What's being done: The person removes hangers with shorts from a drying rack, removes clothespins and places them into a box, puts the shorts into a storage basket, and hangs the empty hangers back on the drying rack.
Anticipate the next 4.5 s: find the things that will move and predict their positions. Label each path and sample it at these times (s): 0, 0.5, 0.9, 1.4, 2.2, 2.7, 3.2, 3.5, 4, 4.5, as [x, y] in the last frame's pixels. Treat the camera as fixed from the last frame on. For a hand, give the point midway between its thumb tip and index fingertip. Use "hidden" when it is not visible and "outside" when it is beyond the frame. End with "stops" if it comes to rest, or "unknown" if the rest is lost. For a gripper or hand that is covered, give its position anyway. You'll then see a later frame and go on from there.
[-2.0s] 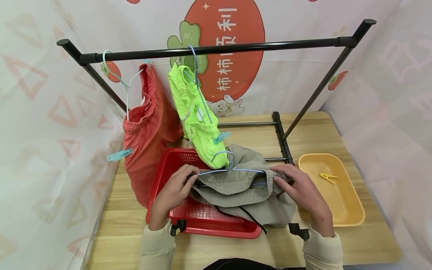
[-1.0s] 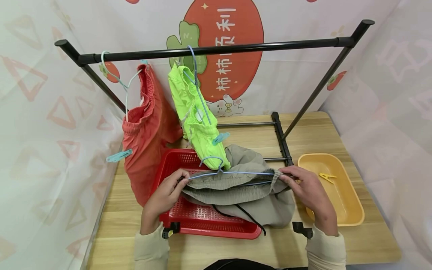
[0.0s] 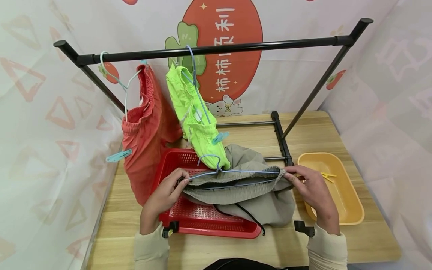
pale blue wire hanger: [223, 175] [226, 173] [227, 177] [230, 175] [232, 171] [231, 171] [228, 171] [226, 171] [224, 171] [228, 183]
left hand: [188, 183] [194, 179] [194, 188] [190, 191] [196, 178] [199, 175] [196, 176] [193, 176] [192, 178] [189, 180]
right hand: [287, 175] [284, 174] [287, 172] [289, 172] [287, 172] [289, 173] [294, 174] [299, 174] [296, 175] [292, 177]

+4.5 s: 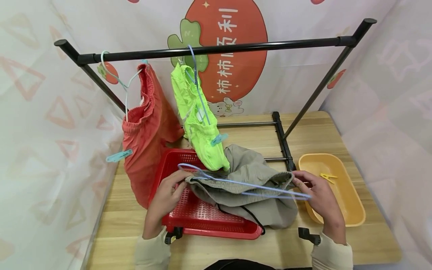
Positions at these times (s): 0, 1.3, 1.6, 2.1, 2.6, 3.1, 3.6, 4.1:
pale blue wire hanger: [229, 183] [233, 184] [234, 182] [242, 179] [252, 177] [268, 169] [289, 172] [292, 172]
left hand: [190, 180] [197, 182] [197, 184] [192, 185] [191, 190] [191, 194] stops
right hand: [293, 178] [284, 192] [287, 187] [301, 184] [313, 183] [332, 182] [356, 186] [359, 186]

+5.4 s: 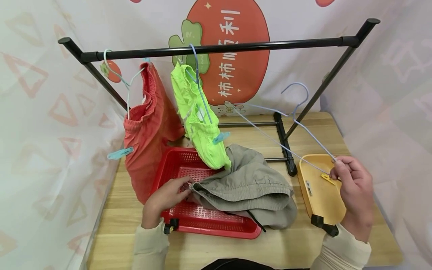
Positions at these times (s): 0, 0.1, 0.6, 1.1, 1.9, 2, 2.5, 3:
pale blue wire hanger: [288, 129] [292, 123] [284, 92] [279, 87] [268, 91] stops
left hand: [192, 190] [193, 190] [198, 191] [212, 193] [251, 185] [258, 180] [255, 163] [251, 156]
right hand: [337, 164] [336, 159] [329, 134] [323, 125] [310, 142] [310, 147] [294, 178] [280, 189]

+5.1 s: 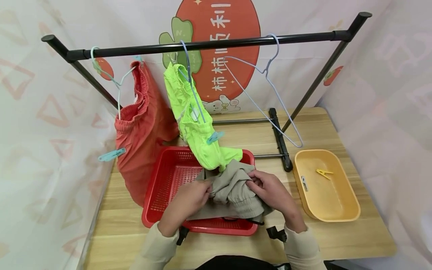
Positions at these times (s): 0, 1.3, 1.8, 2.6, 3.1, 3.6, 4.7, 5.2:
gray shorts: [233, 193] [231, 197] [220, 195] [211, 196] [217, 195] [209, 195] stops
teal clothespin: [215, 137] [215, 137] [215, 137] [215, 137] [215, 137] [215, 137] [215, 137] [222, 133]
left hand: [208, 195] [196, 191] [186, 185] [174, 183] [199, 195] [186, 184] [191, 197] [190, 189]
right hand: [246, 184] [265, 190] [250, 185] [228, 187] [258, 179] [235, 195] [224, 155] [225, 149]

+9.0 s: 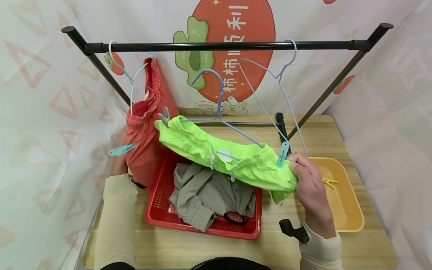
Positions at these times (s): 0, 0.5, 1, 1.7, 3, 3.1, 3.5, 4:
neon green shorts: [226, 159] [223, 170] [221, 182] [219, 180] [223, 180] stops
darker blue wire hanger: [219, 123] [229, 128] [214, 142] [215, 142] [219, 148] [220, 150] stops
teal clothespin: [283, 154] [301, 161] [275, 162] [270, 161] [276, 162] stops
gray clothespin: [165, 116] [148, 123] [157, 145] [165, 143] [167, 149] [167, 152] [166, 155] [164, 156]
right hand: [292, 167] [309, 174] [284, 171] [278, 169] [286, 172] [286, 171] [283, 169] [278, 163]

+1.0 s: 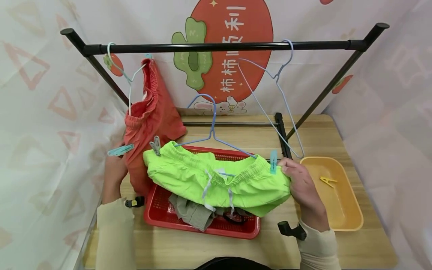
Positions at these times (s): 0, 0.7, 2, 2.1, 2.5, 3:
darker blue wire hanger: [212, 143] [214, 142] [218, 148] [218, 150] stops
gray clothespin: [156, 146] [163, 144] [166, 149] [166, 152] [164, 155] [163, 157]
left hand: [132, 140] [125, 172] [157, 154] [158, 156] [155, 160] [152, 162]
right hand: [282, 170] [277, 169] [284, 171] [284, 170] [281, 169] [276, 162]

